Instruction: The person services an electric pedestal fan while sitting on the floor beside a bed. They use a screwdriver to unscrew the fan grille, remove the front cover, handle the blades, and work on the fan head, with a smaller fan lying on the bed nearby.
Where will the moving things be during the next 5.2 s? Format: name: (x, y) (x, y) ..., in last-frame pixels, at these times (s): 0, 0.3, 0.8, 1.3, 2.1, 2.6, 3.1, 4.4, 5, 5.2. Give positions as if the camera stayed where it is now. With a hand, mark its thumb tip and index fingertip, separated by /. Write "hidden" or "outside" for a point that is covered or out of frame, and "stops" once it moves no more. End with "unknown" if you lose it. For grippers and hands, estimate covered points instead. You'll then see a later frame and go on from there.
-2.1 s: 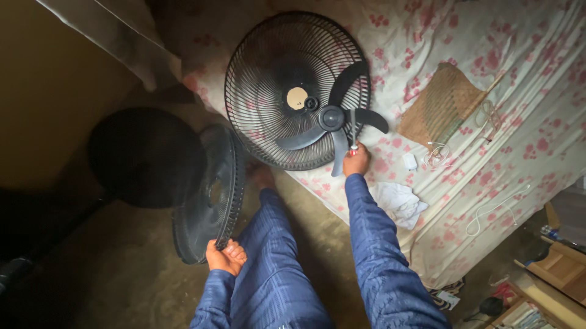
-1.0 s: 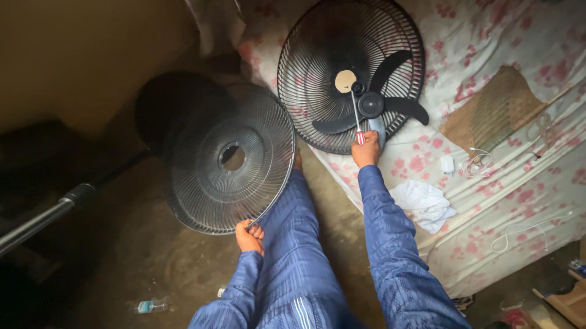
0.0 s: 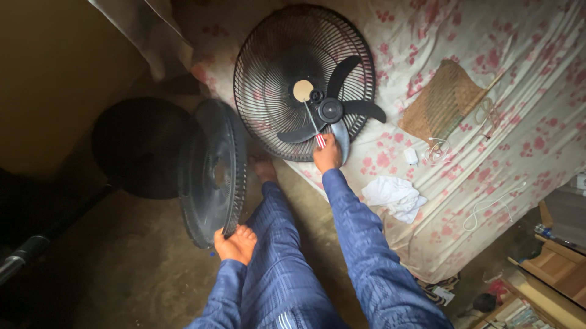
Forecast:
black rear fan grille with centre hole: (216, 173) (214, 171) (215, 157) (215, 155) (232, 175) (230, 185) (235, 188) (255, 231) outside outside
screwdriver with red and white handle: (316, 131) (322, 149) (287, 217) (285, 229) (313, 113) (368, 130) (408, 142) (393, 163) (401, 295) outside
four-blade fan propeller: (331, 111) (331, 111) (331, 111) (331, 111) (331, 111) (343, 108) (369, 103) (355, 120) (367, 149) (367, 149)
left hand: (220, 216)/(236, 220) (220, 196)/(239, 198) (221, 182)/(245, 174) (222, 185)/(239, 186) (232, 202)/(247, 209) (232, 223)/(244, 231) (239, 225)/(250, 234) (253, 310)/(252, 314) outside outside
right hand: (315, 136)/(321, 123) (320, 157)/(324, 145) (303, 236)/(301, 221) (301, 245)/(298, 231) (305, 111)/(314, 105) (353, 127)/(368, 125) (407, 126)/(414, 127) (363, 156)/(375, 164) (357, 309)/(350, 299) outside

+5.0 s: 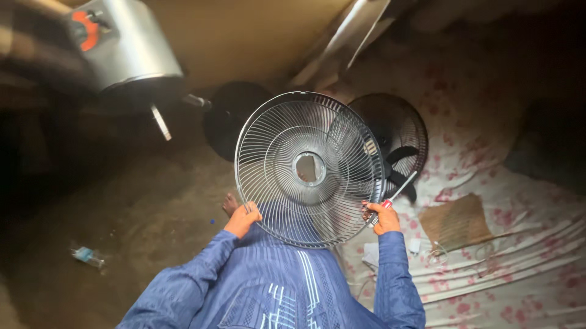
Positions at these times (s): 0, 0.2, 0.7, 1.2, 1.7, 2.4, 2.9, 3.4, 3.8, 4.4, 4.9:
black rear fan grille with centre hole: (309, 169) (296, 182) (244, 216) (263, 226) (278, 210) (265, 191) (271, 194) (260, 197) (217, 200) (177, 182) (138, 159)
screwdriver with red and white handle: (392, 197) (393, 208) (356, 265) (364, 294) (375, 279) (366, 250) (367, 255) (355, 256) (338, 237) (314, 206) (275, 177)
left hand: (264, 209)/(263, 213) (256, 217)/(254, 221) (178, 218)/(198, 221) (165, 221)/(174, 206) (169, 209)/(178, 192) (176, 208)/(185, 184) (168, 191)/(177, 180) (146, 186)/(163, 184) (144, 186)/(159, 189) (101, 200)/(110, 201) (137, 215)/(140, 207)
right hand: (365, 196)/(362, 193) (363, 211)/(361, 202) (324, 254)/(332, 241) (332, 273)/(337, 258) (344, 260)/(349, 240) (335, 239)/(341, 213) (336, 243)/(343, 219) (325, 242)/(333, 216) (309, 229)/(310, 203) (279, 204)/(277, 178) (242, 178)/(242, 152)

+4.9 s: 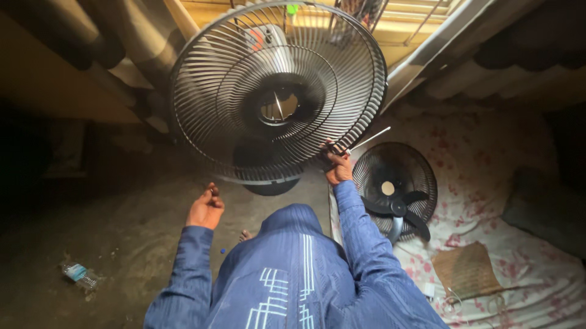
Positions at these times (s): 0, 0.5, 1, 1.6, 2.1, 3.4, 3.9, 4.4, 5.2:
black rear fan grille with centre hole: (277, 96) (290, 105) (292, 131) (302, 125) stops
screwdriver with red and white handle: (354, 147) (345, 144) (336, 159) (331, 188) (323, 201) (317, 201) (315, 205) (311, 203) (315, 200)
left hand: (211, 178)/(216, 172) (239, 185)/(245, 179) (263, 169)/(268, 173) (277, 164)/(279, 165) (293, 168)/(293, 166) (296, 163)/(301, 162) (294, 163)/(298, 170) (287, 159)/(292, 167) (292, 163)/(292, 172)
right hand: (325, 146)/(329, 125) (320, 130)/(326, 119) (323, 138)/(331, 137) (310, 186)/(312, 189) (316, 222)/(320, 208) (328, 223)/(330, 208) (326, 225)/(327, 210) (322, 224)/(322, 209) (326, 219)/(326, 204)

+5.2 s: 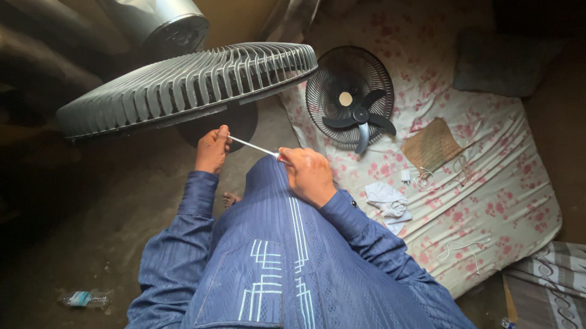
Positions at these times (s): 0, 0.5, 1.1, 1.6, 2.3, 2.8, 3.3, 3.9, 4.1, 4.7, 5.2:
black rear fan grille with centre hole: (190, 89) (190, 89) (190, 89) (190, 89) (190, 89) (190, 89) (198, 57) (176, 62) (172, 59) (170, 59) (176, 59)
screwdriver with red and white handle: (268, 153) (265, 150) (257, 149) (260, 139) (264, 132) (265, 131) (259, 118) (245, 116) (239, 106) (225, 92) (227, 95)
left hand: (228, 120)/(233, 130) (221, 112)/(229, 119) (215, 105)/(220, 109) (218, 101)/(223, 98) (90, 141)/(83, 124) (176, 126)/(90, 88) (121, 42)/(112, 44) (59, 46)/(62, 39) (43, 38)/(51, 33) (32, 26)/(38, 19) (21, 34)/(21, 29)
right hand: (287, 168)/(281, 153) (283, 168)/(280, 151) (270, 170)/(268, 153) (275, 164)/(271, 147) (276, 156)/(271, 137) (278, 151)/(273, 133) (275, 144)/(270, 127) (264, 140)/(261, 125) (257, 131)/(255, 118) (246, 118)/(243, 104) (248, 121)/(246, 107)

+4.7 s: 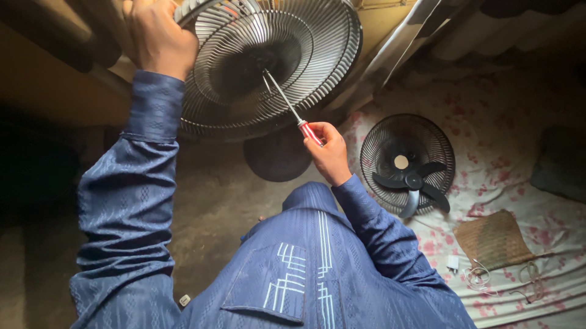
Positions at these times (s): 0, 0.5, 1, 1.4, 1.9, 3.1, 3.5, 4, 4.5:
screwdriver with red and white handle: (295, 112) (296, 115) (293, 107) (288, 103) (287, 103) (284, 109) (283, 109) (283, 105) (281, 101)
left hand: (174, 23)/(180, 19) (165, 27)/(167, 24) (174, 21)/(176, 24) (168, 22)/(173, 22) (168, 21)/(173, 23) (161, 7)/(157, 19) (138, 6)/(134, 2) (174, 1)/(156, 21) (173, 3)/(160, 14)
right hand: (306, 139)/(307, 127) (307, 142)/(309, 129) (300, 141)/(305, 123) (299, 135)/(302, 116) (296, 130)/(301, 115) (293, 136)/(297, 120) (293, 137)/(298, 121) (294, 132)/(298, 119) (292, 126)/(295, 115)

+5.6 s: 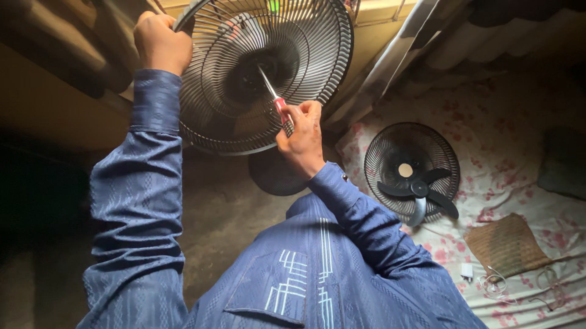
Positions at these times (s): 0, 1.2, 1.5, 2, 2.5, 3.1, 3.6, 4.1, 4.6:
black rear fan grille with centre hole: (261, 69) (264, 60) (265, 58) stops
screwdriver with red and white handle: (275, 96) (280, 83) (288, 81) (288, 83) (286, 81) (287, 85) (287, 86) (294, 88) (293, 93)
left hand: (177, 26)/(178, 28) (190, 29)/(189, 26) (195, 30)/(193, 28) (199, 30)/(197, 31) (196, 35)/(193, 32) (195, 36)/(192, 35) (192, 39)/(189, 36) (196, 35)/(192, 33) (201, 40)/(199, 36)
right hand: (284, 130)/(285, 109) (293, 116)/(290, 98) (300, 109)/(309, 88) (297, 109)/(300, 89) (298, 112)/(304, 91) (299, 112)/(312, 91) (297, 115)/(295, 95) (312, 110)/(320, 93) (303, 120)/(315, 103)

